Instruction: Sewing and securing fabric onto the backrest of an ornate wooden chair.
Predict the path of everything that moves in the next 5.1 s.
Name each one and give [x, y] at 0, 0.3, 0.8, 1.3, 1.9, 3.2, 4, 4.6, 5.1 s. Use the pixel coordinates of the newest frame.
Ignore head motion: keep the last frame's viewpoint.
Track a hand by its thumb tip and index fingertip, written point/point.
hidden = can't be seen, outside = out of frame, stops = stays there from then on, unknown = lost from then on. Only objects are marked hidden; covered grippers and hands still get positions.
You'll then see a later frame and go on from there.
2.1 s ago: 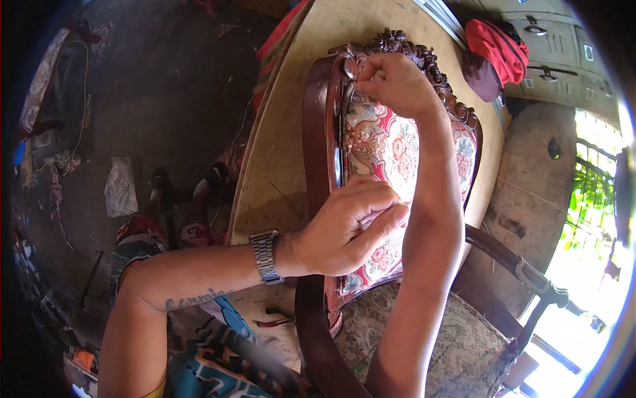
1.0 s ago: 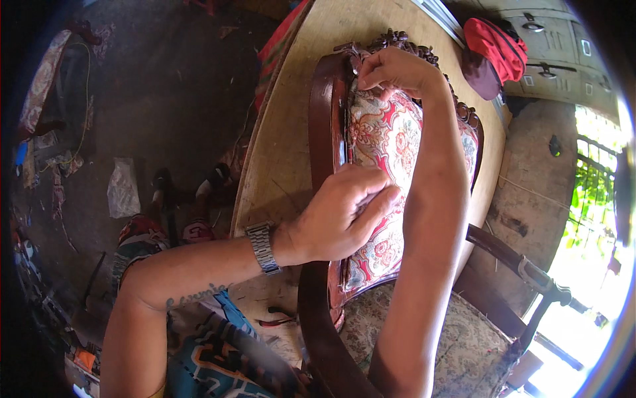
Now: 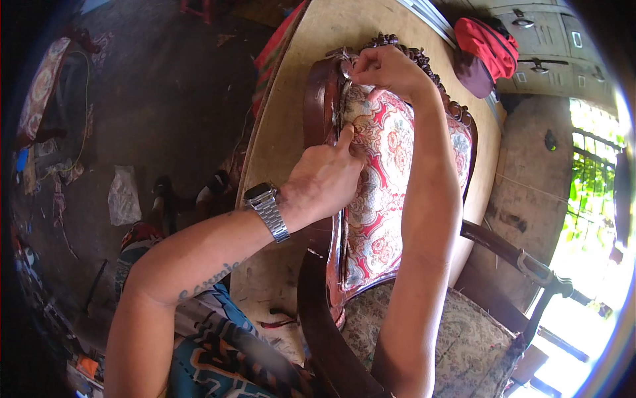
orange-brown sewing thread: hidden hidden hidden hidden hidden outside [316, 80] [343, 155] [328, 224]
thin metal sewing needle: [351, 77] [351, 79] [350, 81] [353, 86] [348, 85] [339, 106] hidden hidden hidden
right hand: [352, 85]/[357, 81] [353, 82]/[355, 79] [355, 83]/[356, 79] [355, 86]/[356, 84] [356, 96]/[357, 96] [348, 114]/[351, 103] [499, 187]/[497, 170] [340, 124]/[366, 122] [350, 130]/[352, 121]

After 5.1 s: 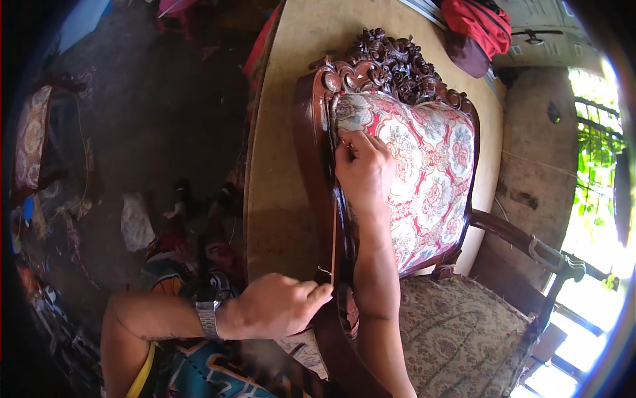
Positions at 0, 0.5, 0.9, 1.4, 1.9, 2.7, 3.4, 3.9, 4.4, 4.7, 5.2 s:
orange-brown sewing thread: [333, 244] [343, 251] [344, 229] [346, 225] [346, 221] [345, 199] hidden hidden hidden hidden hidden
thin metal sewing needle: hidden [371, 109] [334, 108] [341, 110] [343, 107] [336, 112] stops
left hand: [320, 302]/[324, 287] [341, 321]/[352, 286] [345, 307]/[343, 268] [347, 295]/[341, 258] [348, 294]/[340, 255] [357, 274]/[354, 223] [370, 192]/[340, 138] [367, 195]/[337, 146] [366, 194]/[340, 181] [363, 195]/[339, 170] [367, 193]/[335, 152]
right hand: [344, 144]/[344, 135] [379, 110]/[372, 110] [341, 112]/[345, 109] [346, 110]/[352, 110] [347, 109]/[354, 107] [339, 112]/[344, 106] [340, 108]/[344, 103] [340, 107]/[340, 101] [338, 110]/[335, 104] [337, 112]/[336, 105] [339, 108]/[336, 99]

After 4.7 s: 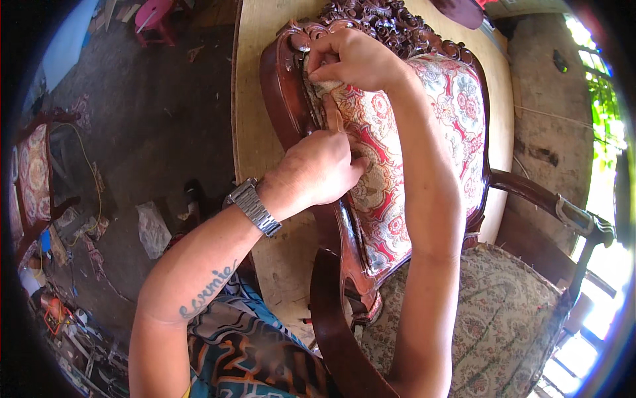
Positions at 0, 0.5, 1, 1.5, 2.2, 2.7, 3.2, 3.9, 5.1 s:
thin metal sewing needle: [309, 77] [308, 74] [303, 79] [299, 73] [330, 97] [316, 97] [312, 103] hidden hidden
left hand: [360, 163]/[329, 139] [364, 160]/[322, 120] [364, 162]/[327, 113] [365, 156]/[320, 102] unknown
right hand: [314, 76]/[312, 69] [315, 71]/[311, 63] [313, 82]/[311, 72] [305, 74]/[309, 65] [342, 108]/[339, 97] [323, 105]/[330, 97] [316, 106]/[323, 101] [516, 153]/[493, 181] [561, 332]/[552, 340]

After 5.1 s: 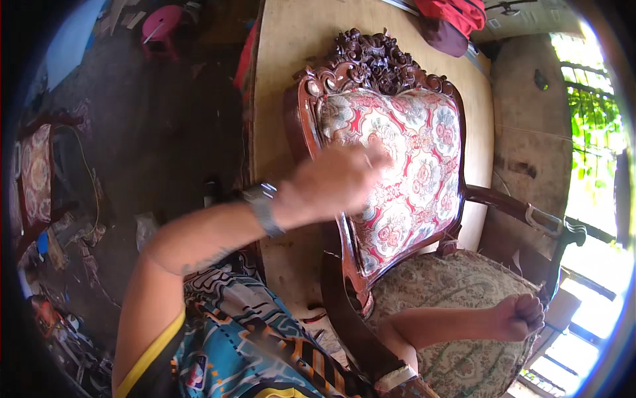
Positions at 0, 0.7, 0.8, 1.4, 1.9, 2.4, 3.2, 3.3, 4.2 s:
orange-brown sewing thread: hidden [342, 247] [340, 246] [338, 269] [337, 173] [314, 171] [311, 175] stops
thin metal sewing needle: hidden hidden hidden hidden [348, 156] [348, 147] [343, 147] [354, 149] [365, 148]
left hand: [371, 180]/[382, 164] [355, 331]/[336, 323] [355, 332]/[337, 324] [337, 351]/[331, 342] [202, 190]/[197, 176] [327, 141]/[331, 134] [320, 131]/[332, 126] [320, 132]/[332, 126] [314, 129]/[330, 127]
right hand: [531, 313]/[523, 319] [329, 142]/[341, 130] [331, 143]/[339, 132] [334, 146]/[340, 154] [350, 160]/[355, 154] [348, 154]/[358, 150] [345, 152]/[352, 147] [338, 153]/[348, 146] [346, 145]/[353, 147]

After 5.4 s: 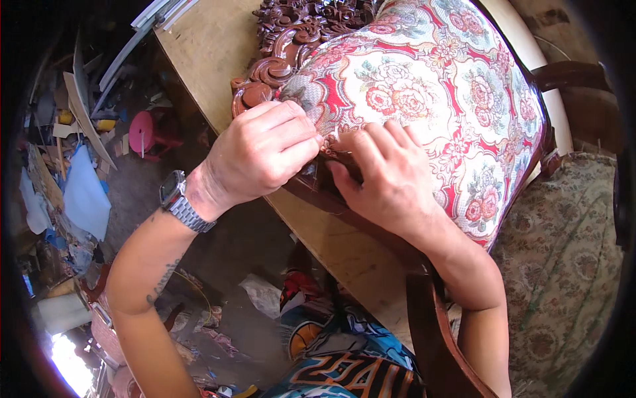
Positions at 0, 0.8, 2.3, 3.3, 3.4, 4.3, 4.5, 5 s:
orange-brown sewing thread: [320, 184] [315, 194] [315, 203] [346, 227] [342, 226] [318, 170] [323, 161] [393, 110]
thin metal sewing needle: [336, 135] hidden hidden hidden hidden hidden hidden [462, 76]
left hand: [301, 153]/[311, 142] [303, 145]/[319, 139] [295, 172]/[304, 198] [298, 136]/[302, 125] [303, 138]/[309, 128] [314, 140]/[313, 129] [310, 131]/[314, 113] [307, 141]/[314, 127]
right hand: [341, 167]/[345, 150] [342, 164]/[343, 160] [340, 142]/[319, 113] [355, 150]/[350, 139] [357, 150]/[356, 143] [341, 146]/[340, 136] [342, 150]/[341, 141] [465, 77]/[461, 79]

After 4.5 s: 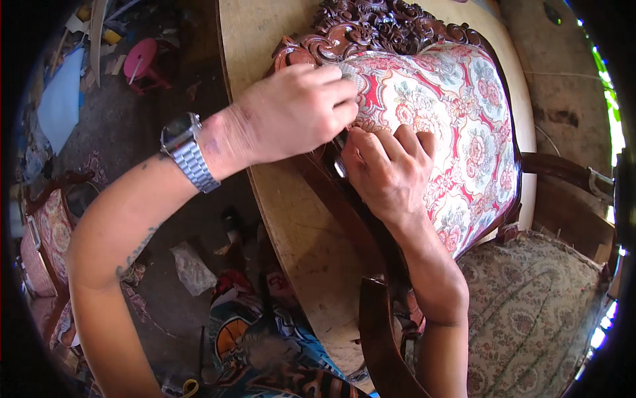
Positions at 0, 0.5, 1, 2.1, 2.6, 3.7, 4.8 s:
orange-brown sewing thread: [333, 149] [408, 133] [405, 136] hidden hidden [370, 245] [413, 136]
left hand: [334, 118]/[347, 104] [328, 125]/[340, 116] [331, 123]/[344, 114] [328, 120]/[342, 110] [319, 119]/[327, 104] [370, 233]/[370, 194] [372, 221]/[374, 175]
right hand: [352, 147]/[357, 138] [473, 133]/[468, 133] [470, 132]/[471, 133] [348, 140]/[354, 118] [352, 139]/[348, 116] [364, 160]/[346, 141] [475, 134]/[476, 131]

